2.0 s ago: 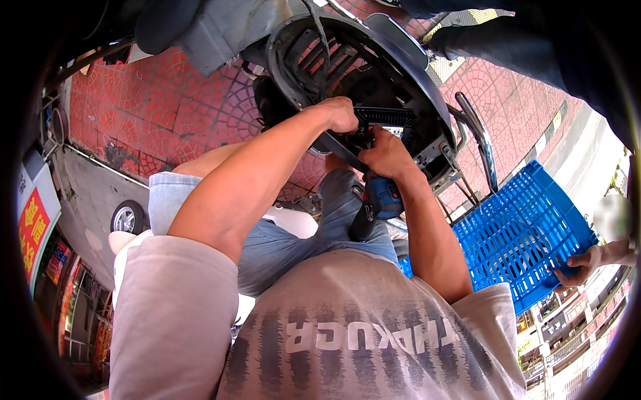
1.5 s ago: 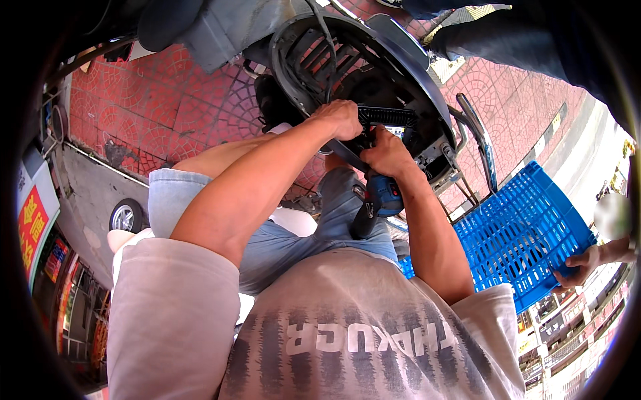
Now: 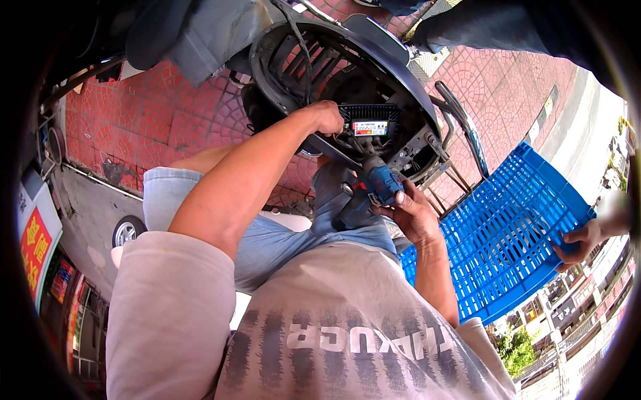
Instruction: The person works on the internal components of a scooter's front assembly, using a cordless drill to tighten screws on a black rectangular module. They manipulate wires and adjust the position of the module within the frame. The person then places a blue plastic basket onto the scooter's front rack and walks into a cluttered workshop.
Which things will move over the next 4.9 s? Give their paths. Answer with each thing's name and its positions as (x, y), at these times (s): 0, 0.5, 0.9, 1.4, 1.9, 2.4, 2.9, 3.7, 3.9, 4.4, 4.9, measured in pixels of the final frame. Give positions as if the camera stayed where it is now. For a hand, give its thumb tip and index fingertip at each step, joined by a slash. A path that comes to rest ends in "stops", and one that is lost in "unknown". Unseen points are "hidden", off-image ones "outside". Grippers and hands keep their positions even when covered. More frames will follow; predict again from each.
blue cordless drill: (377, 184) (378, 175) (394, 166) (400, 171) (397, 170) (398, 167) (396, 167) (377, 166) stops
left hand: (338, 132)/(331, 131) (338, 130)/(330, 132) (337, 129)/(330, 131) (337, 129)/(331, 131) (338, 129)/(331, 131) (338, 128)/(332, 130) (338, 130)/(334, 131) (336, 122)/(325, 119) (331, 120)/(324, 117) (327, 119)/(324, 117) (343, 122)/(324, 108)
right hand: (393, 190)/(389, 174) (402, 183)/(381, 170) (377, 179)/(378, 173) (382, 192)/(380, 184) (380, 189)/(378, 183) (378, 190)/(379, 182) (376, 191)/(379, 180) (375, 195)/(385, 170) stops

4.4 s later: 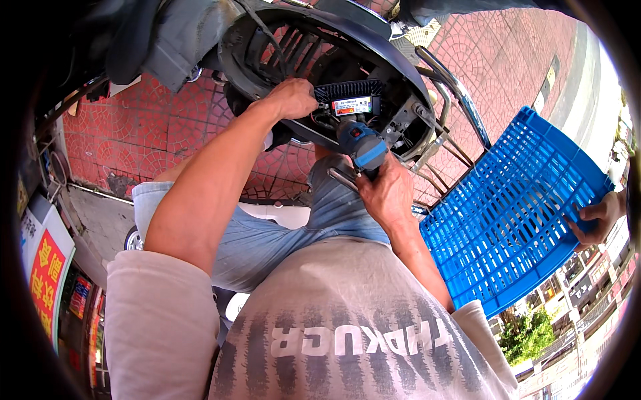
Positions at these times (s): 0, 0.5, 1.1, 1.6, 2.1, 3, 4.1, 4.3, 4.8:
blue cordless drill: (362, 146) (362, 146) (362, 146) (348, 149) (340, 160) (345, 155) stops
left hand: (309, 104)/(306, 102) (326, 105)/(306, 93) (328, 114)/(314, 90) (323, 112)/(325, 94) (324, 113)/(324, 92) (319, 114)/(321, 86) (324, 121)/(322, 91) stops
right hand: (363, 176)/(374, 146) (363, 176)/(373, 148) (363, 176)/(373, 147) (358, 177)/(367, 148) (353, 181)/(360, 163) (356, 175)/(362, 159) (353, 169)/(367, 152) (358, 172)/(364, 149) (356, 167)/(367, 154)

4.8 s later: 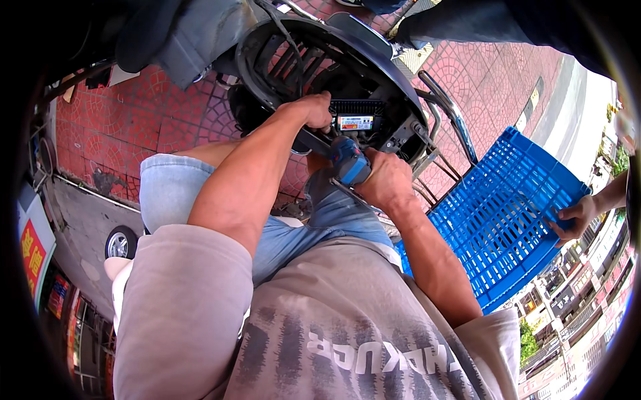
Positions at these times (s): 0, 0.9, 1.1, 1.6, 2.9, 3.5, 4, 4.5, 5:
blue cordless drill: (350, 162) (374, 152) (374, 151) (347, 161) (378, 144) (372, 149) (362, 164) (381, 146) (361, 173)
left hand: (325, 131)/(322, 107) (321, 109)/(321, 93) (321, 110)/(318, 97) (321, 111)/(316, 103) (326, 114)/(318, 109) (323, 120)/(317, 115) (319, 124)/(324, 115) stops
right hand: (357, 177)/(367, 165) (356, 165)/(366, 161) (355, 164)/(365, 159) (360, 174)/(370, 155) (358, 162)/(364, 155) (359, 170)/(369, 155) (384, 184)/(362, 152) (392, 165)/(370, 144) (353, 146)/(344, 138)

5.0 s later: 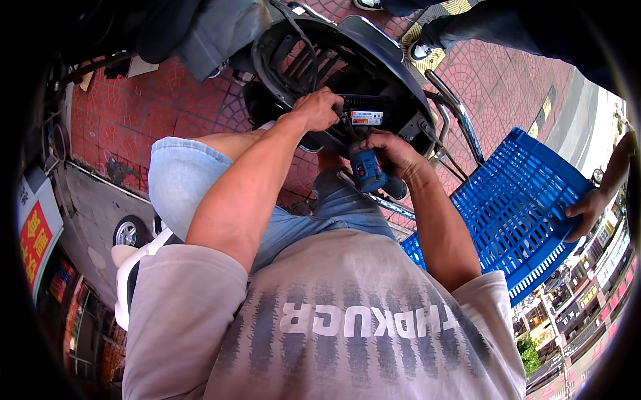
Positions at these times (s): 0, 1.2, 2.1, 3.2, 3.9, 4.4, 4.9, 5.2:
blue cordless drill: (369, 168) (380, 178) (368, 177) (369, 168) (364, 178) (361, 177) (369, 150) (367, 140)
right hand: (361, 141)/(354, 134) (365, 144)/(354, 119) (354, 142)/(348, 122) (349, 134)/(348, 133) (365, 147)/(364, 141) (381, 191)/(375, 154) (374, 173)/(377, 150) (371, 165)/(381, 150)

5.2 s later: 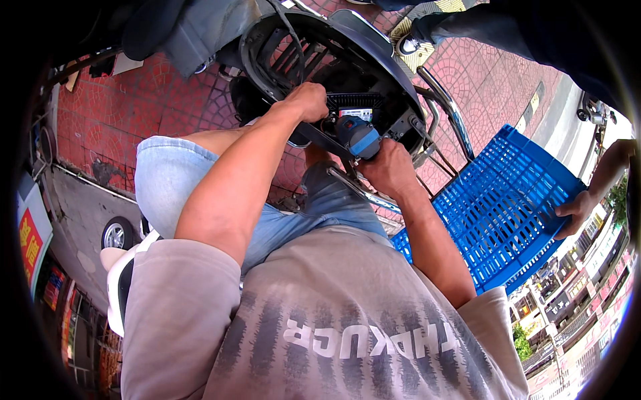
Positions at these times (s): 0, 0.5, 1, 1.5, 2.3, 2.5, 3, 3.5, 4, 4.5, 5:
blue cordless drill: (358, 138) (360, 144) (357, 145) (356, 148) (354, 143) (355, 144) (358, 143) (359, 142) (355, 144) (358, 148) (432, 118)
black finned controller module with label: (354, 106) (354, 107) (355, 108) (355, 109) (356, 108) (357, 108) (357, 109) (354, 108) (353, 108) (357, 108) (360, 118)
left hand: (322, 115)/(316, 110) (320, 113)/(315, 108) (320, 116)/(316, 110) (322, 117)/(315, 109) (345, 89)/(323, 93) (349, 93)/(322, 96) (350, 94)/(325, 99) (326, 120)/(326, 99) (322, 120)/(324, 101) (326, 119)/(328, 96) (372, 72)/(360, 74)
right hand: (361, 163)/(371, 147) (365, 165)/(369, 145) (367, 164)/(368, 143) (367, 166)/(369, 143) (366, 161)/(367, 143) (367, 162)/(367, 144) (367, 166)/(368, 141) (368, 162)/(369, 144) (366, 164)/(367, 143) (373, 165)/(373, 141) (399, 137)/(410, 119)

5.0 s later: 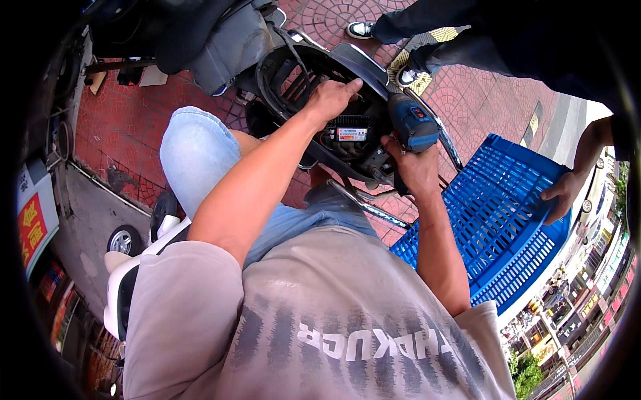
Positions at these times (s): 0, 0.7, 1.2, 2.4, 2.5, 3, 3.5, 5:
blue cordless drill: (412, 124) (136, 206) (189, 192) (271, 157) (269, 154) (268, 151) (278, 158) (310, 164)
black finned controller module with label: (351, 128) (338, 126) (347, 127) (347, 127) (347, 127) (347, 127) (347, 127) hidden
left hand: (361, 91)/(354, 96) (95, 236)/(112, 194) (167, 204)/(176, 197) (275, 144)/(275, 143) (274, 142)/(273, 140) (278, 146)/(268, 133) (277, 136)/(269, 138) (375, 146)/(368, 127)
right hand: (383, 142)/(393, 128) (338, 130)/(348, 120) (339, 187)/(349, 181) (343, 194)/(351, 187) (342, 193)/(350, 186) (337, 195)/(347, 184) (344, 201)/(350, 188) (327, 179)/(327, 178)

